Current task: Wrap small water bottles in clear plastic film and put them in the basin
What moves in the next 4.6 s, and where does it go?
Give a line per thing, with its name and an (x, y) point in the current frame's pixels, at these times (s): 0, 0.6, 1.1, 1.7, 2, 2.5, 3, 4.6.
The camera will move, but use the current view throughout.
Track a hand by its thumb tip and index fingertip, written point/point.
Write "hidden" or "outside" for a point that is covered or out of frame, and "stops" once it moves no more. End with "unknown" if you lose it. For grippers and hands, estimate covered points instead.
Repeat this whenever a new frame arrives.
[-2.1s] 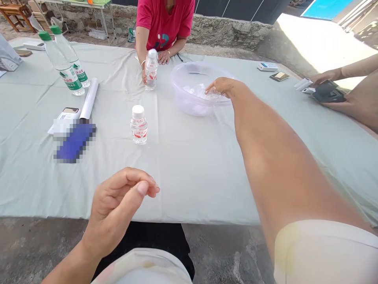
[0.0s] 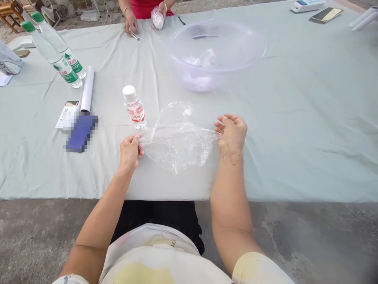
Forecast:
clear plastic film sheet: (178, 140) (171, 148) (165, 153) (155, 157) (156, 159) (148, 162) (156, 152) (145, 158)
left hand: (141, 136)/(143, 136) (169, 159)/(165, 141) (147, 175)/(142, 142) (137, 175)/(136, 142) (134, 175)/(136, 142) (129, 176)/(136, 143) (128, 175)/(138, 143) (128, 177)/(137, 139)
right hand: (219, 115)/(222, 116) (170, 140)/(165, 138) (189, 133)/(193, 124) (181, 141)/(187, 146) (203, 146)/(215, 147) (164, 149)/(169, 149) (206, 104)/(198, 111) (136, 117)/(135, 123)

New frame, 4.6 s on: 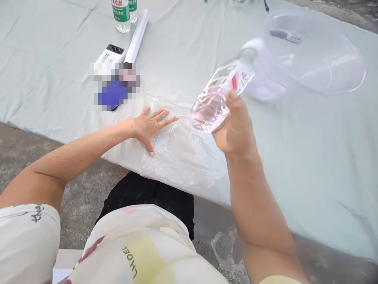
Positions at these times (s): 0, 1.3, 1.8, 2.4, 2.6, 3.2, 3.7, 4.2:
small water bottle with red label: (224, 88) (160, 138) (160, 139) (186, 145) (191, 148) (220, 162) (231, 167) (235, 170)
clear plastic film sheet: (180, 142) (184, 147) (180, 149) (198, 153) (205, 149) (221, 161) (232, 164) (236, 169)
left hand: (153, 155)/(177, 119) (160, 157)/(148, 156) (160, 157)/(151, 154) (187, 179)/(195, 181) (205, 191)/(209, 184) (240, 254)/(245, 246) (236, 200)/(225, 170) (229, 184)/(232, 164)
right hand: (219, 94)/(199, 101) (165, 113)/(165, 111) (155, 116)/(157, 118) (210, 140)/(197, 139) (234, 138)/(219, 135) (234, 160)/(232, 157) (244, 171)/(246, 164) (273, 158)/(251, 156)

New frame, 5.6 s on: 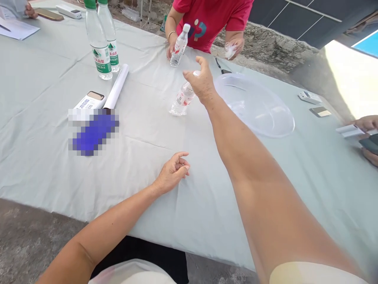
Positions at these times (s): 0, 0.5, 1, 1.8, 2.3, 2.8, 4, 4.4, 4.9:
clear plastic film sheet: hidden (235, 109) (253, 102) (177, 180) (196, 179) (188, 184) (191, 180) (183, 176) (200, 175)
left hand: (188, 167)/(189, 156) (190, 167)/(190, 156) (191, 167)/(191, 156) (191, 159)/(192, 156) (188, 157)/(186, 161) (195, 167)/(185, 170) (163, 141)/(155, 145) (157, 139)/(150, 136) (172, 158)/(163, 160)

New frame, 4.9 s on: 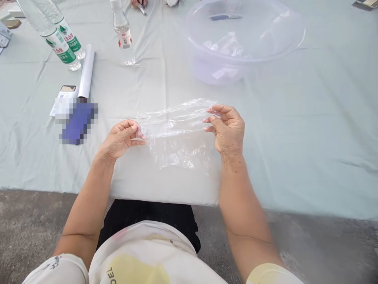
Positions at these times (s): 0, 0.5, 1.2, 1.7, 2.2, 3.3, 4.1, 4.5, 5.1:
small water bottle with red label: (123, 34) (123, 34) (123, 34) (123, 34) hidden (157, 131) (143, 133) (147, 134) (150, 132)
clear plastic film sheet: (177, 133) (175, 132) (177, 128) (177, 132) (177, 133) (181, 133) (181, 133) (177, 142) (180, 139)
left hand: (139, 123)/(136, 129) (132, 120)/(129, 114) (157, 149)/(157, 120) (149, 131)/(151, 110) unknown
right hand: (209, 117)/(211, 109) (207, 121)/(207, 110) (226, 114)/(226, 102) (167, 150)/(167, 128) (169, 143)/(170, 124) (163, 135)/(164, 116) (143, 136)/(150, 125) (136, 114)/(136, 117) (148, 112)/(147, 116)

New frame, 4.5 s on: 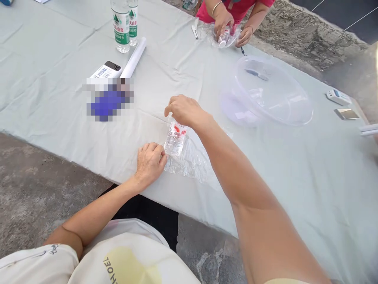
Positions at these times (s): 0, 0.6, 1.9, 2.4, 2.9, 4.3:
small water bottle with red label: (176, 137) (179, 136) (217, 159) (237, 170) (242, 181) hidden
clear plastic film sheet: (190, 154) (194, 152) (209, 162) (229, 168) (237, 177) hidden
left hand: (164, 155)/(163, 157) (169, 152)/(168, 157) (222, 216)/(229, 207) (237, 188)/(218, 171) (218, 191)/(238, 177) (183, 121)/(184, 119)
right hand: (169, 114)/(166, 116) (179, 117)/(176, 120) (224, 142)/(218, 143) (249, 174)/(247, 170) (276, 168)/(253, 164) unknown

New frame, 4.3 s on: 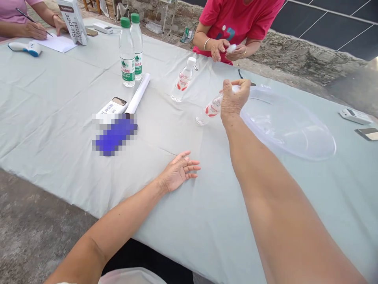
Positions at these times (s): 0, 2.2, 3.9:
clear plastic film sheet: hidden (289, 116) (214, 186)
left hand: (189, 157)/(190, 153) (195, 166)/(197, 163) (212, 177)/(207, 167)

